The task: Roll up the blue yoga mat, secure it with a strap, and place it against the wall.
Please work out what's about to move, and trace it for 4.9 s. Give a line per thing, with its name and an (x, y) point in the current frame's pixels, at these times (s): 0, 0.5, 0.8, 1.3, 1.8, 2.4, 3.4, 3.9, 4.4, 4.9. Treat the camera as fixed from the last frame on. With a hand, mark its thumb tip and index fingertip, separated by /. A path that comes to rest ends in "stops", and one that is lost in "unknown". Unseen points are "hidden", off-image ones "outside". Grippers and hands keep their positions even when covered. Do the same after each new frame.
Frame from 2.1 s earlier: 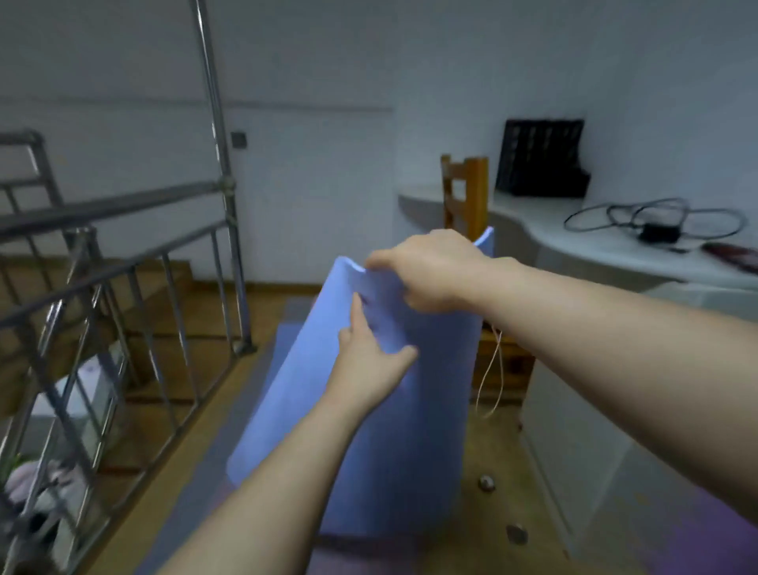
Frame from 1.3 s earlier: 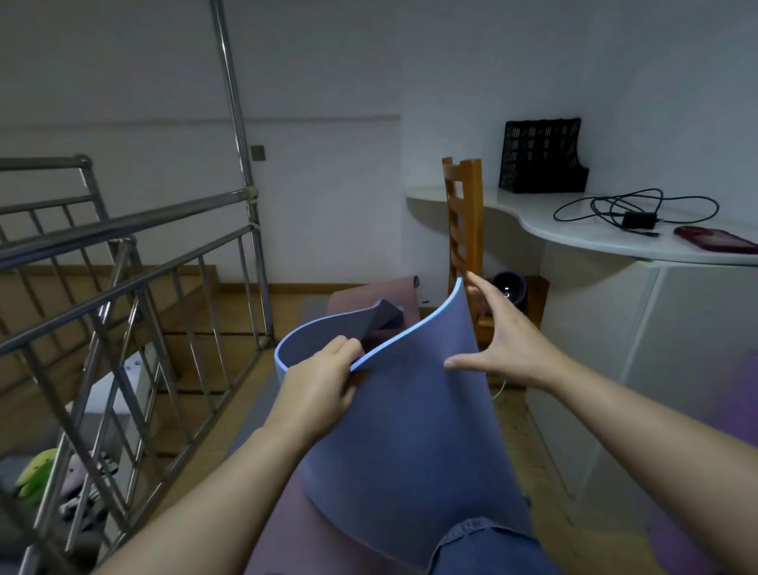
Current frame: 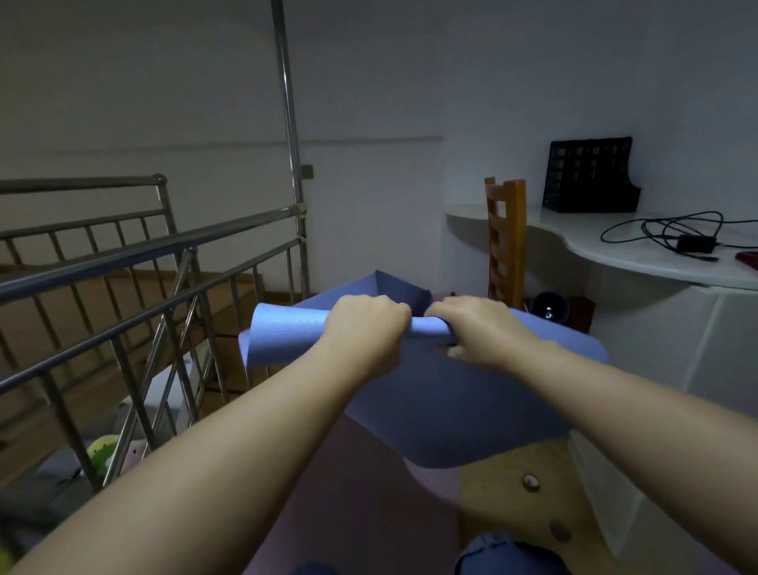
blue yoga mat: (426, 362) (371, 440) (365, 426) (381, 455) (369, 506) (386, 564) outside outside outside outside
left hand: (382, 332)/(390, 325) (345, 431)/(353, 419) (305, 398)/(317, 394) (352, 475)/(356, 420) (347, 571)/(334, 522) outside outside outside outside outside
right hand: (443, 352)/(432, 325) (465, 374)/(453, 372) (456, 355)/(447, 363) (439, 420)/(432, 421) (452, 554)/(444, 501) outside outside outside outside outside

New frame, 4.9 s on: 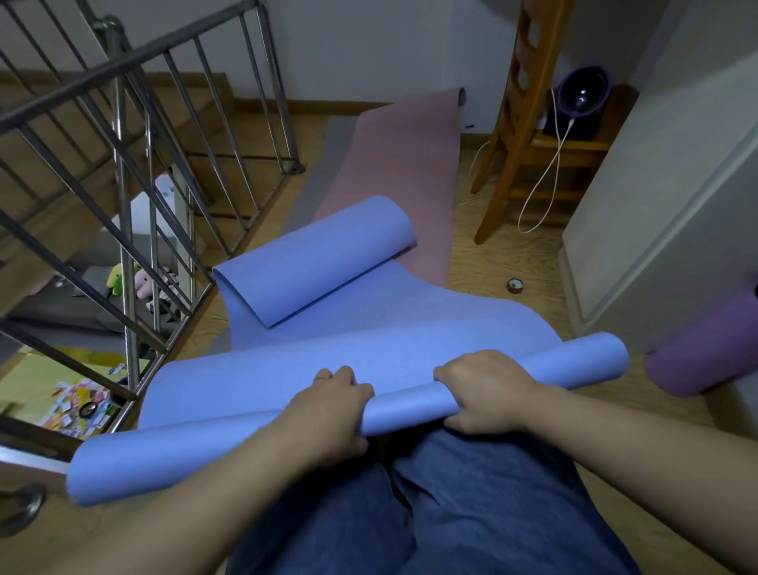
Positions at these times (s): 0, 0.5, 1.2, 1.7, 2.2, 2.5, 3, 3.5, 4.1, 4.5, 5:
blue yoga mat: (361, 350) (365, 362) (361, 369) (377, 371) (377, 363) (380, 359) (376, 356) (377, 362) (374, 358) (372, 353) (374, 371)
left hand: (363, 431)/(362, 401) (359, 478)/(357, 443) (351, 454)/(350, 419) (357, 489)/(369, 453) (353, 459)/(354, 413) (367, 461)/(366, 415) (355, 445)/(361, 398) (364, 483)/(364, 432) (367, 461)/(368, 412) (357, 424)/(365, 374) (353, 483)/(370, 426)
right hand: (441, 405)/(446, 386) (434, 452)/(432, 402) (446, 451)/(438, 428) (433, 462)/(420, 416) (433, 448)/(417, 408) (431, 431)/(419, 394) (424, 430)/(408, 384) (437, 470)/(418, 430) (435, 433)/(424, 387) (432, 429)/(418, 388) (428, 464)/(408, 399)

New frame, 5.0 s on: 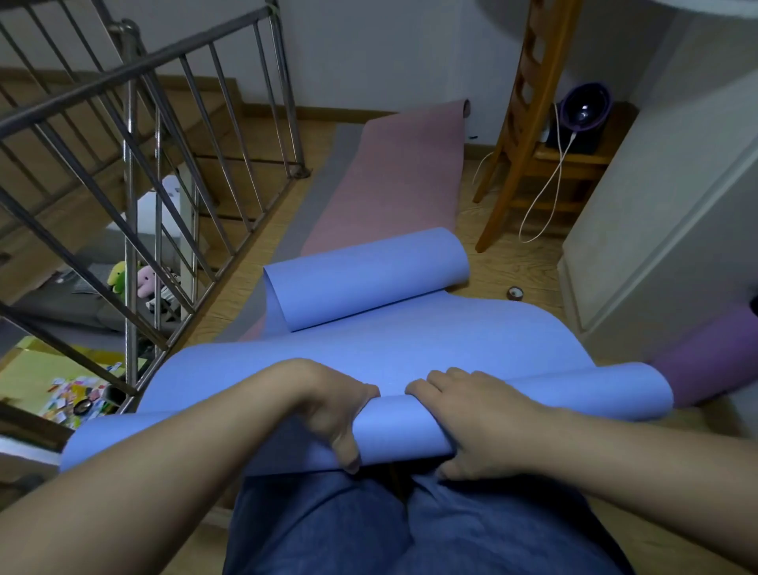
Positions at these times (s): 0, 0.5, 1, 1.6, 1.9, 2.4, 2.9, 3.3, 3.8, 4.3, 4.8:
blue yoga mat: (379, 368) (373, 360) (383, 357) (381, 370) (382, 370) (382, 356) (388, 385) (382, 380) (387, 367) (398, 390) (389, 386)
left hand: (356, 475)/(374, 422) (349, 438)/(370, 377) (367, 443)/(377, 379) (362, 448)/(379, 385) (368, 456)/(383, 387) (382, 420)/(390, 364) (395, 471)/(401, 402) (390, 449)/(392, 377) (388, 422)/(393, 355) (408, 459)/(410, 424) (402, 457)/(392, 392)
right hand: (430, 459)/(411, 395) (424, 437)/(411, 384) (432, 421)/(419, 370) (432, 458)/(414, 405) (427, 443)/(412, 385) (426, 430)/(415, 374) (427, 472)/(419, 409) (430, 463)/(412, 388) (427, 436)/(412, 367) (433, 467)/(419, 407) (412, 463)/(408, 385)

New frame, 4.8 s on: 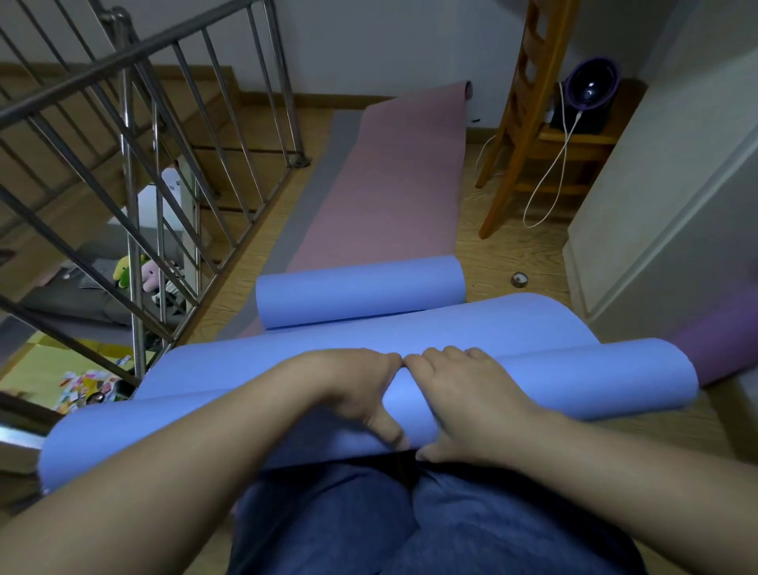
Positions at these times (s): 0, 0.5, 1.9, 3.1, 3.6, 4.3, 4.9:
blue yoga mat: (391, 373) (389, 364) (390, 372) (393, 376) (390, 367) (392, 354) (400, 391)
left hand: (405, 443)/(394, 380) (403, 417)/(392, 350) (387, 426)/(391, 352) (406, 438)/(399, 366) (410, 417)/(395, 342) (374, 418)/(379, 339) (396, 452)/(396, 374)
right hand: (415, 449)/(410, 372) (422, 428)/(414, 360) (415, 424)/(406, 352) (431, 447)/(413, 378) (416, 429)/(409, 350) (425, 394)/(404, 331) (432, 456)/(412, 372)

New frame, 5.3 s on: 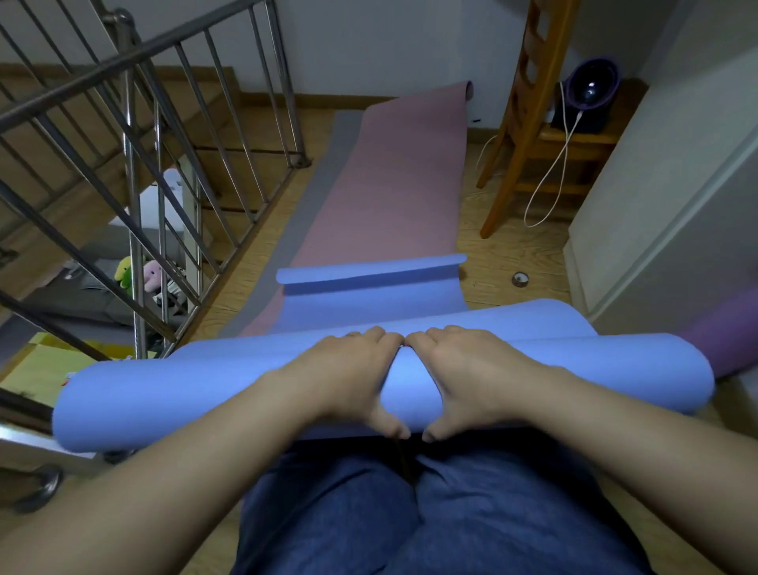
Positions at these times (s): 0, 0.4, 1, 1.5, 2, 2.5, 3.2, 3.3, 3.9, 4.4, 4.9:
blue yoga mat: (403, 370) (393, 366) (403, 369) (399, 382) (392, 371) (390, 360) (399, 383) (399, 383) (396, 367) (394, 351) (403, 374)
left hand: (405, 429)/(403, 343) (395, 407)/(395, 323) (389, 410)/(407, 325) (392, 430)/(405, 353) (388, 414)/(395, 323) (388, 399)/(389, 310) (395, 428)/(398, 350) (391, 431)/(399, 335) (389, 409)/(396, 309) (389, 385)/(396, 317) (384, 423)/(396, 326)
right hand: (417, 433)/(405, 347) (413, 414)/(398, 328) (437, 426)/(412, 345) (430, 452)/(401, 340) (418, 421)/(397, 322) (431, 426)/(407, 325) (428, 443)/(405, 361) (427, 433)/(405, 359) (409, 412)/(397, 321) (423, 393)/(399, 308) (433, 424)/(404, 341)

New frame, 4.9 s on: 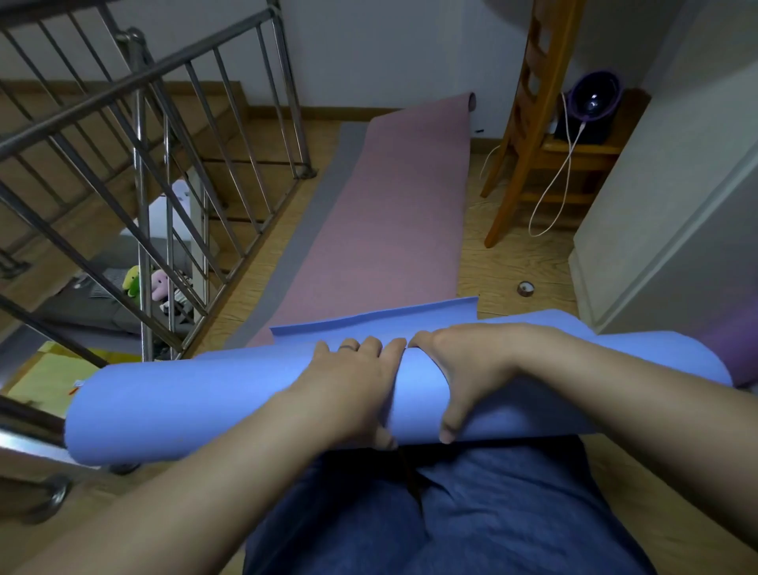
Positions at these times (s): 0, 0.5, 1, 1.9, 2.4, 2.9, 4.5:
blue yoga mat: (409, 389) (407, 375) (400, 362) (407, 376) (399, 356) (400, 343) (384, 26)
left hand: (391, 439)/(402, 340) (392, 414)/(402, 316) (389, 398)/(392, 316) (402, 411)/(398, 319) (391, 391)/(394, 313) (400, 379)/(390, 293) outside/(390, 0)
right hand: (439, 440)/(410, 355) (423, 418)/(403, 321) (432, 396)/(411, 315) (422, 425)/(408, 319) (409, 403)/(394, 303) (406, 378)/(400, 308) (427, 67)/(438, 43)

